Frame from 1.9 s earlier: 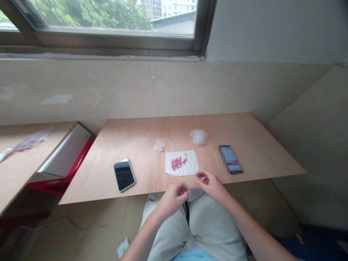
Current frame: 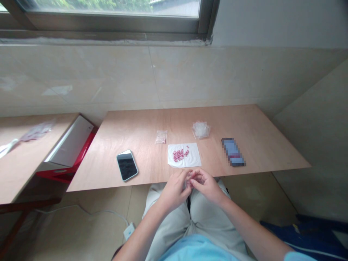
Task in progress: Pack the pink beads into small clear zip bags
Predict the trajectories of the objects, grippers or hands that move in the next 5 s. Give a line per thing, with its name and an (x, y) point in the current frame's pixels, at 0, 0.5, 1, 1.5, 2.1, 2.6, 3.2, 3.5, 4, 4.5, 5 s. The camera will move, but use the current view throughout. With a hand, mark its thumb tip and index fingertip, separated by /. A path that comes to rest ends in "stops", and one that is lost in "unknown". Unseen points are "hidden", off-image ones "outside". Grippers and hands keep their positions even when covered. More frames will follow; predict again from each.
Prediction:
small clear zip bag: (189, 183) (188, 185) hidden hidden hidden hidden hidden hidden hidden hidden (181, 183)
left hand: (190, 186)/(196, 174) (187, 186)/(192, 182) (186, 195)/(188, 190) (187, 197)/(191, 192) (187, 199)/(190, 195) (189, 201)/(192, 198) (191, 198)/(193, 195) (187, 196)/(191, 193) (187, 196)/(189, 195) (181, 190)/(183, 186) (178, 181)/(177, 180)
right hand: (191, 180)/(192, 178) (193, 186)/(188, 184) (194, 201)/(186, 199) (193, 205)/(188, 202) (191, 211)/(185, 207) (192, 211)/(190, 211) (191, 209)/(188, 207) (188, 208)/(187, 206) (186, 209)/(187, 207) (185, 204)/(177, 194) (190, 190)/(182, 182)

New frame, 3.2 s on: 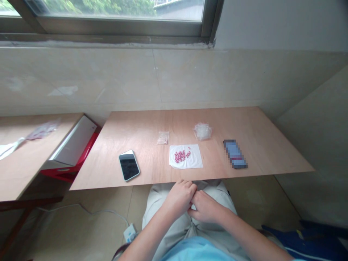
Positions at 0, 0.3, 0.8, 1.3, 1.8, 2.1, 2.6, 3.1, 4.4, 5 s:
small clear zip bag: hidden hidden hidden hidden (183, 184) (171, 164) (174, 157) stops
left hand: (192, 199)/(194, 196) (189, 197)/(192, 194) (188, 197)/(190, 196) (182, 191)/(184, 187) (179, 182)/(179, 181) (171, 167)/(170, 167) (173, 157)/(173, 157) stops
right hand: (192, 210)/(189, 208) (189, 209)/(188, 207) (188, 210)/(188, 208) (187, 205)/(179, 195) (192, 191)/(184, 183) (195, 172)/(191, 170) (181, 154)/(180, 153) (181, 155)/(179, 156) (190, 149)/(188, 148) (172, 152)/(171, 153)

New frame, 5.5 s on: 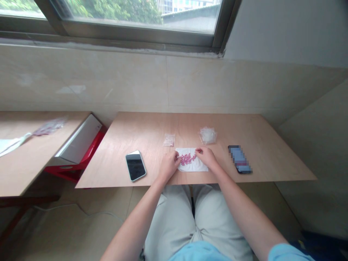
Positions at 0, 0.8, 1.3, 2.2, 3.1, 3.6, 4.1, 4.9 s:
right hand: (198, 152)/(196, 151) (190, 150)/(189, 151) (192, 156)/(191, 156) (195, 152)/(192, 155) (193, 165)/(192, 164) (192, 167)/(190, 166) (180, 156)/(179, 154) (191, 167)/(189, 164)

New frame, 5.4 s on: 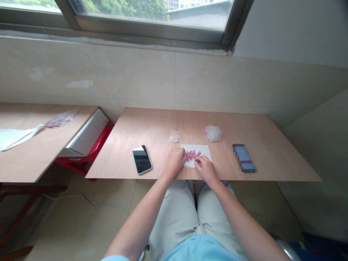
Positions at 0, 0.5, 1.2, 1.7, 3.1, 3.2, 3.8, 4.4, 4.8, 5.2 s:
right hand: (197, 161)/(194, 161) (192, 150)/(191, 150) (195, 160)/(192, 159) (194, 163)/(191, 161) (191, 157)/(188, 157) (193, 161)/(189, 160) (194, 166)/(190, 163) (192, 165)/(189, 163) (193, 164)/(190, 163) (190, 154)/(188, 154)

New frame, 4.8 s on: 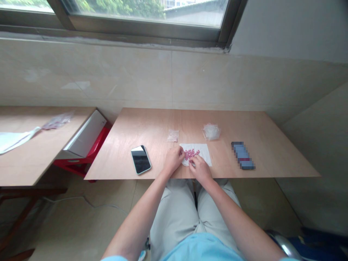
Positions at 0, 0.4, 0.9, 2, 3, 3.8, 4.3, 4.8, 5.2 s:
small clear zip bag: (184, 153) (184, 153) (183, 152) (184, 153) (183, 153) (184, 153) (208, 177) (206, 179) (206, 181)
left hand: (183, 153)/(183, 154) (183, 153)/(183, 154) (183, 153)/(183, 154) (183, 153)/(183, 154) (183, 153)/(183, 154) (185, 152)/(186, 151) (211, 181)/(211, 165) (207, 180)/(201, 182) (207, 182)/(205, 183)
right hand: (192, 163)/(189, 162) (189, 154)/(187, 153) (190, 160)/(186, 157) (190, 163)/(185, 158) (192, 156)/(191, 157) (193, 162)/(190, 161) (211, 179)/(208, 179) (211, 178)/(209, 180) (209, 181)/(209, 184)

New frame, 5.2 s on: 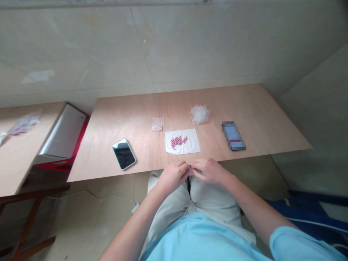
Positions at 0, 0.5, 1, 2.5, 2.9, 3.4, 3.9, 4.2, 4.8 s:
small clear zip bag: (190, 171) (191, 170) (191, 170) (190, 168) (188, 169) (187, 168) (162, 147) (156, 126) (158, 123)
left hand: (190, 172)/(190, 173) (191, 171)/(190, 174) (188, 170)/(189, 170) (185, 165)/(183, 168) (183, 161)/(182, 165) (188, 164)/(188, 166) (165, 144)/(163, 140) (154, 126)/(153, 124) (160, 126)/(162, 125)
right hand: (193, 171)/(194, 173) (193, 171)/(196, 173) (193, 170)/(192, 170) (196, 164)/(196, 167) (195, 162)/(197, 165) (194, 160)/(194, 160) (197, 156)/(195, 153) stops

